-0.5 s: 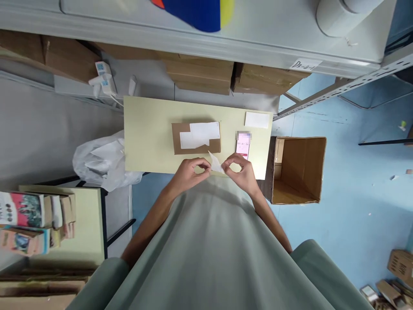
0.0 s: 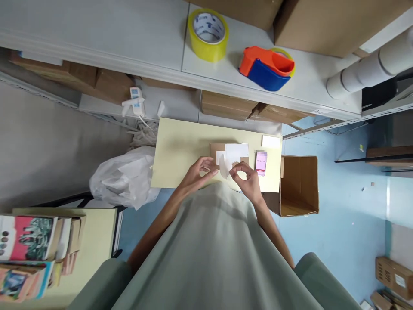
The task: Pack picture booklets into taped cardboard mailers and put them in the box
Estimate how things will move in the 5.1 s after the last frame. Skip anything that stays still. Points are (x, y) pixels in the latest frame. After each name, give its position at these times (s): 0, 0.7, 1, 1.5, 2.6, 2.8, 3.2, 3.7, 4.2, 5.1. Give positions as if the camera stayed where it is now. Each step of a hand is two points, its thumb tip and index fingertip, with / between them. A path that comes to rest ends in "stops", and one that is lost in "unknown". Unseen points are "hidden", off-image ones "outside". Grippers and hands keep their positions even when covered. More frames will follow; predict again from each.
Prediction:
white adhesive label: (225, 166) (178, 169) (171, 170) (169, 179) (231, 167) (238, 169) (240, 168) (245, 171) (234, 165) (229, 157)
white label backing paper: hidden hidden (179, 169) (104, 130) hidden hidden hidden hidden hidden hidden
left hand: (218, 171)/(215, 164) (186, 172)/(190, 170) (182, 171)/(184, 172) (106, 136)/(102, 136) (227, 169)/(219, 170) (230, 168)/(224, 171) (230, 169)/(223, 170) (234, 172)/(229, 174) (222, 162)/(219, 164) (218, 154)/(218, 158)
right hand: (231, 171)/(232, 175) (182, 174)/(186, 179) (177, 175)/(183, 180) (191, 175)/(195, 180) (222, 179)/(221, 182) (224, 183)/(224, 181) (252, 169)/(250, 169) (257, 169)/(254, 173) (247, 163)/(246, 168) (241, 156)/(240, 160)

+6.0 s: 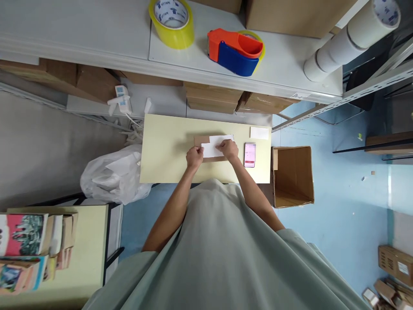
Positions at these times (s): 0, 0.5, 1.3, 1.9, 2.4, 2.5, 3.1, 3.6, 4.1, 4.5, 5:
white adhesive label: (213, 150) (209, 152) (207, 151) (215, 149) (215, 149) (215, 149) (216, 153) (224, 173) (246, 192) (295, 181) (313, 178)
taped cardboard mailer: (214, 147) (214, 147) (214, 147) (215, 147) (213, 147) (214, 147) (215, 150) (223, 178) (244, 195) (285, 188) (299, 183)
left hand: (203, 148)/(204, 151) (202, 148)/(203, 150) (204, 159)/(197, 155) stops
right hand: (217, 148)/(219, 149) (206, 146)/(207, 147) (203, 144)/(208, 149) (223, 152)/(224, 154) (208, 156)/(208, 157) (214, 155)/(214, 157) (232, 157)/(235, 155) (247, 183)/(246, 176) (268, 202)/(263, 195) (308, 191)/(298, 189) (313, 193)/(304, 193)

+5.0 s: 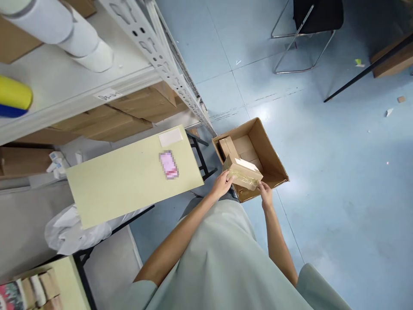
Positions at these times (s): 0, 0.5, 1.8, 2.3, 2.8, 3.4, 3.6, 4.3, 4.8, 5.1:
white adhesive label: (245, 164) (260, 150) hidden hidden hidden hidden hidden hidden hidden hidden
taped cardboard mailer: (243, 172) (252, 156) (231, 153) (232, 149) (232, 149) hidden hidden hidden hidden hidden
left hand: (234, 176)/(233, 171) (251, 157)/(249, 150) (236, 144)/(234, 143) (235, 147)/(235, 146) (223, 165)/(226, 162) (88, 279)/(108, 256) outside/(73, 301) outside outside outside
right hand: (259, 180)/(257, 181) (261, 171)/(261, 172) (238, 150)/(235, 151) unknown

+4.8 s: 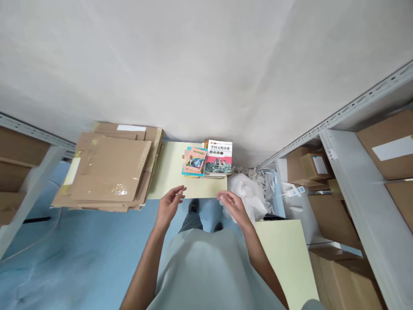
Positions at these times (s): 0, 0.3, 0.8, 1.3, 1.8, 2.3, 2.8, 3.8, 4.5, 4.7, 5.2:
turquoise picture booklet: (194, 167) (194, 167) (189, 164) (188, 163) (186, 162) (173, 146) (250, 191) (351, 305) outside outside outside
left hand: (184, 190)/(185, 187) (178, 169)/(180, 170) (183, 166)/(184, 165) (184, 167)/(185, 167) (181, 164)/(183, 165) (160, 146)/(163, 150) (234, 184)/(236, 185) outside/(348, 309) outside/(340, 298) outside outside
right hand: (221, 197)/(218, 194) (202, 177)/(203, 175) (197, 168)/(201, 164) (188, 171)/(200, 163) (184, 168)/(198, 162) (189, 166)/(193, 164) (258, 205)/(253, 205) outside outside outside outside

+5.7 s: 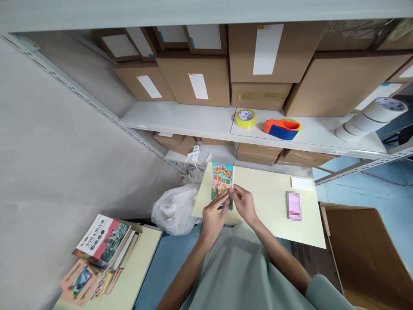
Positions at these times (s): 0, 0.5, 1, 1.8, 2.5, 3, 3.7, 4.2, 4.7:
turquoise picture booklet: (223, 183) (221, 186) (224, 183) (221, 193) (219, 187) (217, 186) (240, 183) (228, 189) (205, 202)
left hand: (226, 199)/(228, 192) (205, 188)/(206, 184) (206, 190)/(204, 187) (198, 197)/(194, 200) (197, 192)/(199, 190) (195, 187)/(198, 194) (232, 202)/(238, 203) (219, 191)/(219, 186) (210, 191)/(209, 189)
right hand: (229, 189)/(223, 185) (233, 183)/(227, 182) (236, 184)/(238, 184) (233, 190)/(229, 191) (229, 187)/(228, 185) (226, 184)/(227, 188) (230, 188)/(231, 186) (236, 188)/(237, 187) (210, 211)/(207, 214)

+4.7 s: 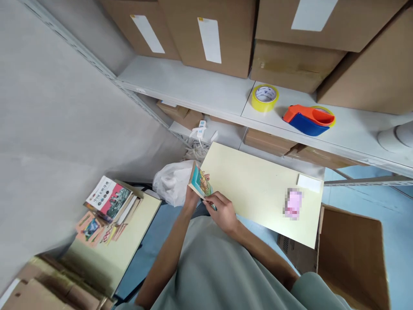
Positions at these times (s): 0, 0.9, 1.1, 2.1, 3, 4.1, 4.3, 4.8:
turquoise picture booklet: (202, 185) (217, 169) (213, 162) stops
white foam wrapping sheet: hidden hidden hidden (178, 179) (153, 181) (154, 178) (151, 181) (150, 180)
left hand: (207, 179)/(207, 175) (200, 172)/(202, 167) (193, 170)/(195, 163) (178, 178)/(180, 178) (147, 195)/(153, 202) (146, 183)/(156, 176) (144, 173)/(151, 176) (147, 178)/(149, 180)
right hand: (204, 201)/(200, 203) (220, 172)/(224, 172) (213, 170)/(217, 169) (179, 185)/(184, 184) (159, 181)/(167, 168) (150, 177)/(164, 172) (153, 179)/(164, 179) (148, 176)/(164, 177)

